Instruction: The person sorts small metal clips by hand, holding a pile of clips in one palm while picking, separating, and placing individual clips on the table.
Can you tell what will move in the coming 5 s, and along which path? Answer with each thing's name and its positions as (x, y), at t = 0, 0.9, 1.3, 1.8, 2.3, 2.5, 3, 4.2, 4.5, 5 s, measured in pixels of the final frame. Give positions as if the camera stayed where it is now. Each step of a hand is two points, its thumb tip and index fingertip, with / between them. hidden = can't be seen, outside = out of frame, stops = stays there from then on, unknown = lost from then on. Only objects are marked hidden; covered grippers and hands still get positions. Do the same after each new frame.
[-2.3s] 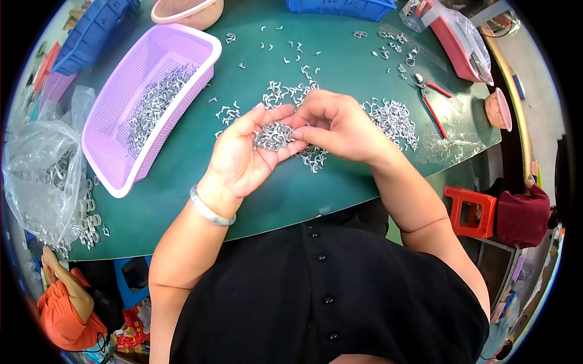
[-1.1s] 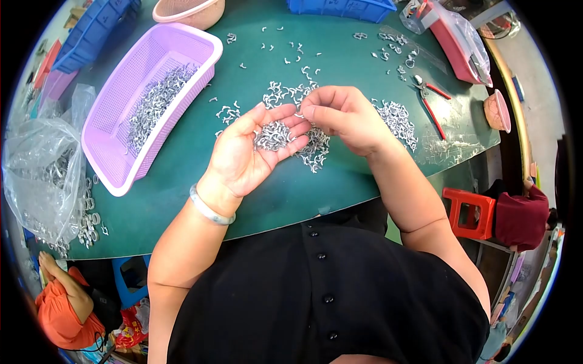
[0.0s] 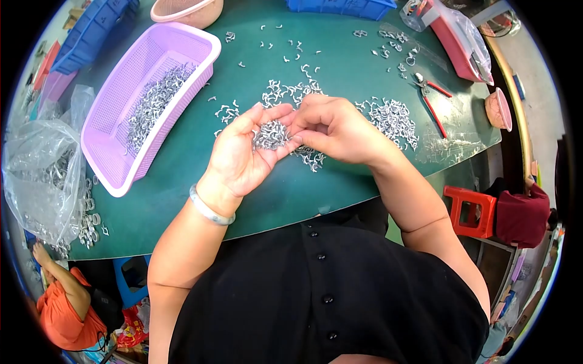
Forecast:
small curved silver metal clip: hidden (306, 115) (307, 109) (307, 102) (306, 102) (283, 74) hidden hidden hidden hidden
right hand: (301, 138)/(295, 131) (311, 105)/(310, 115) (315, 104)/(310, 112) (317, 95)/(314, 103) (313, 95)/(311, 104) (291, 63)/(291, 79) (155, 51)/(147, 46) (298, 114)/(297, 119) (303, 105)/(298, 113) (296, 126)/(292, 119)

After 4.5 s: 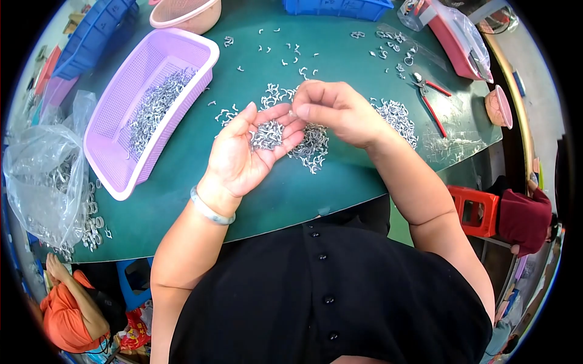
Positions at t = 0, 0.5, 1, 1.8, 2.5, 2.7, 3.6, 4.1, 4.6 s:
right hand: (299, 108)/(296, 116) (294, 129)/(290, 123) (294, 123)/(294, 124) (315, 100)/(306, 94) (293, 124)/(290, 122) (296, 119)/(293, 118) (324, 91)/(317, 92) (295, 134)/(295, 130) (301, 118)/(297, 118)

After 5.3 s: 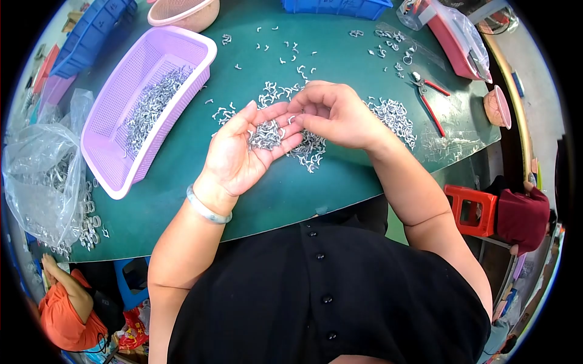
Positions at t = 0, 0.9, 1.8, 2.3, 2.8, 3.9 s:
right hand: (303, 119)/(296, 112) (294, 135)/(287, 125) (303, 126)/(294, 121) (297, 132)/(290, 123) (299, 134)/(297, 129) (291, 128)/(284, 121)

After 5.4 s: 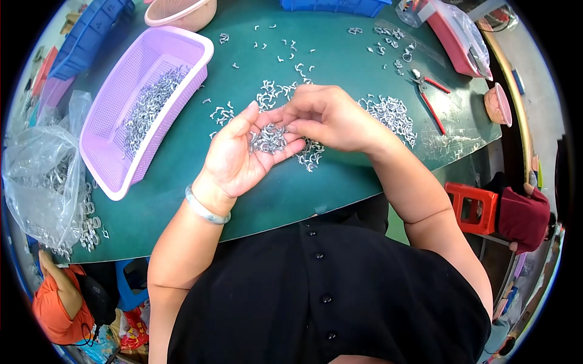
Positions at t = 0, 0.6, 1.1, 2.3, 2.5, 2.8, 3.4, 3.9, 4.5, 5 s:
small curved silver metal clip: hidden hidden hidden hidden hidden hidden (291, 115) (297, 108) (301, 98) (298, 108)
right hand: (295, 127)/(288, 123) (302, 123)/(297, 122) (313, 96)/(307, 100) (291, 129)/(284, 123) (292, 128)/(283, 123) (293, 122)/(288, 121) (297, 106)/(291, 111) (303, 100)/(296, 106) (309, 90)/(307, 98) (308, 98)/(302, 105)

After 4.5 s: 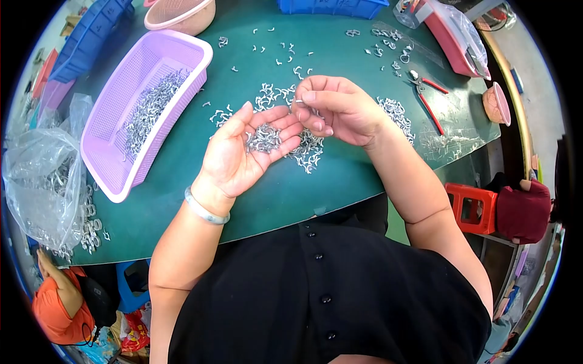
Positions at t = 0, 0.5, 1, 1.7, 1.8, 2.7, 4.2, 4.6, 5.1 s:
right hand: (307, 93)/(305, 101) (305, 101)/(300, 108) (293, 130)/(285, 126) (290, 129)/(290, 129) (291, 127)/(291, 128) (297, 116)/(292, 116) (361, 113)/(359, 110) (301, 139)/(299, 131) (298, 124)/(293, 127)

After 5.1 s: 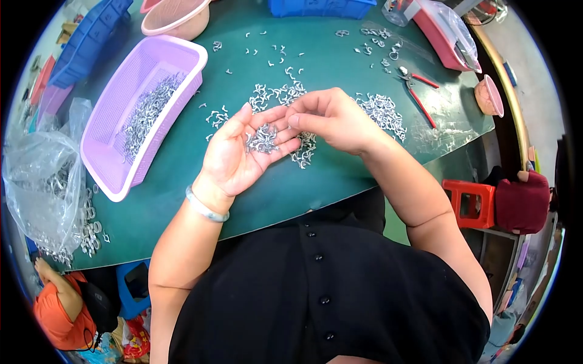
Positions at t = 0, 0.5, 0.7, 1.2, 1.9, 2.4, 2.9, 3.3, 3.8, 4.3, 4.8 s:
handful of small silver metal clips: (261, 139) (263, 136) (264, 142) (265, 187) (263, 187) (261, 184) (265, 185) (264, 182) (262, 182) (265, 184) (266, 187)
left hand: (247, 102)/(288, 111) (246, 102)/(288, 105) (243, 110)/(290, 108) (235, 158)/(281, 144) (239, 160)/(279, 145) (236, 158)/(277, 143) (239, 156)/(279, 146) (237, 157)/(277, 148) (237, 156)/(277, 145) (240, 156)/(279, 149) (242, 160)/(281, 153)
right hand: (290, 119)/(285, 123) (379, 109)/(374, 105) (345, 133)/(341, 124) (295, 192)/(290, 188) (313, 171)/(311, 174) (323, 158)/(321, 163) (290, 192)/(286, 188) (291, 180)/(286, 180) (309, 162)/(302, 168) (285, 188)/(286, 185) (296, 172)/(295, 176)

